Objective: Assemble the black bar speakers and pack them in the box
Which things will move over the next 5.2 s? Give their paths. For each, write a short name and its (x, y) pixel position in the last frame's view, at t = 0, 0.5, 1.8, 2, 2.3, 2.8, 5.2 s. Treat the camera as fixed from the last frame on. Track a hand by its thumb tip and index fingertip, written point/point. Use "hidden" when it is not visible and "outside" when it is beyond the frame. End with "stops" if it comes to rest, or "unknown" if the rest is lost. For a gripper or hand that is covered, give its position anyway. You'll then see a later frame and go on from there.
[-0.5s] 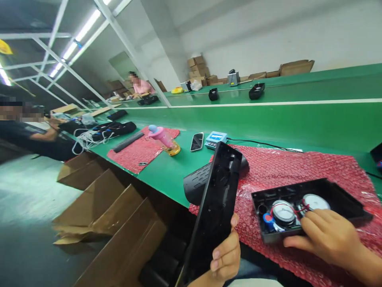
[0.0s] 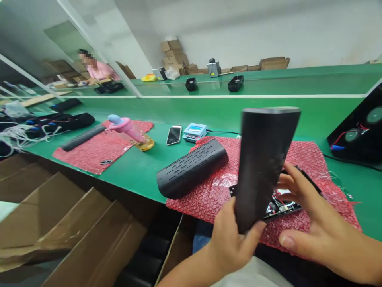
black speaker grille cover: (263, 169) (283, 188) (267, 197) (267, 197) (275, 197) (274, 194) hidden
assembled black bar speaker: (193, 168) (193, 168) (193, 168) (193, 168) (193, 168) (193, 168) (194, 161)
left hand: (259, 231)/(245, 198) (259, 256)/(218, 191) (249, 234)/(229, 185) (249, 234)/(230, 185) (251, 232)/(231, 185) (221, 212)/(211, 174) (191, 171)/(189, 148)
right hand: (277, 235)/(275, 169) (300, 203)/(274, 157) (292, 206)/(258, 177) (293, 207)/(258, 178) (275, 211)/(253, 180) (273, 220)/(251, 188) unknown

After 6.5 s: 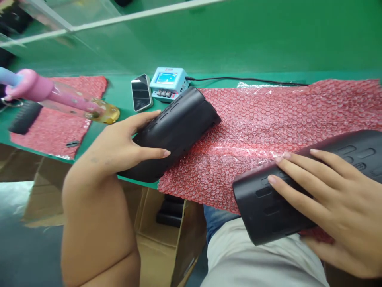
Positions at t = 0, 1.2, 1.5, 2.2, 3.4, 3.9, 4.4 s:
black speaker grille cover: (310, 183) (297, 164) (291, 162) (285, 159) hidden (285, 155) (281, 156)
left hand: (171, 150)/(161, 115) (165, 142)/(159, 111) (164, 140)/(157, 109) (163, 141)/(157, 109) (175, 145)/(162, 118) (180, 134)/(162, 121) (183, 136)/(163, 120)
right hand: (291, 229)/(268, 183) (313, 174)/(272, 148) (322, 162)/(269, 144) (320, 155)/(264, 140) unknown

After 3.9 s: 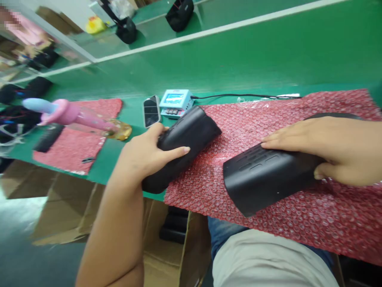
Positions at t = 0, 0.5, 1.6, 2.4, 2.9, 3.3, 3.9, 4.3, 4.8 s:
black speaker grille cover: (284, 163) (280, 165) (294, 168) (289, 154) (282, 157) (285, 171) (299, 150) (286, 166) (287, 168)
assembled black bar speaker: (180, 149) (181, 151) (181, 145) (240, 71) (272, 29) stops
left hand: (186, 147)/(171, 136) (189, 149)/(171, 135) (184, 162)/(172, 126) unknown
right hand: (321, 163)/(267, 155) (306, 171)/(267, 153) (293, 177)/(282, 168) (286, 186)/(267, 163) (283, 188)/(264, 161) (280, 187)/(265, 159) (278, 182)/(264, 164) (288, 177)/(265, 155) (296, 180)/(271, 162)

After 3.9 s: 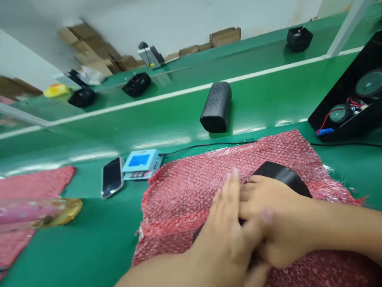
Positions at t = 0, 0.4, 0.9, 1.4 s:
black speaker grille cover: (263, 203) (251, 234) stops
left hand: (257, 262)/(261, 203) (254, 254)/(255, 177) (255, 254)/(262, 184) (260, 262)/(263, 185)
right hand: (250, 251)/(235, 230) (258, 242)/(233, 221) (265, 246)/(240, 227) (273, 238)/(237, 221)

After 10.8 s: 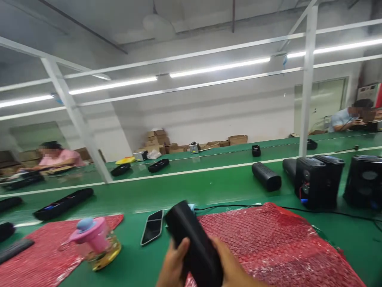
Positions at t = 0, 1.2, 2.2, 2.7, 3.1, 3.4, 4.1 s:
black speaker grille cover: hidden (228, 231) (227, 230) (227, 229) (226, 229) (229, 229) (238, 238)
black speaker grille cover: (197, 243) (259, 230) (257, 226) (258, 226) (258, 226) (259, 226) (251, 241)
right hand: outside/(202, 243) (272, 262)/(256, 241) (272, 266)/(257, 250) (269, 256)/(254, 244) (268, 259)/(253, 245) (263, 254)/(255, 229) outside/(256, 233)

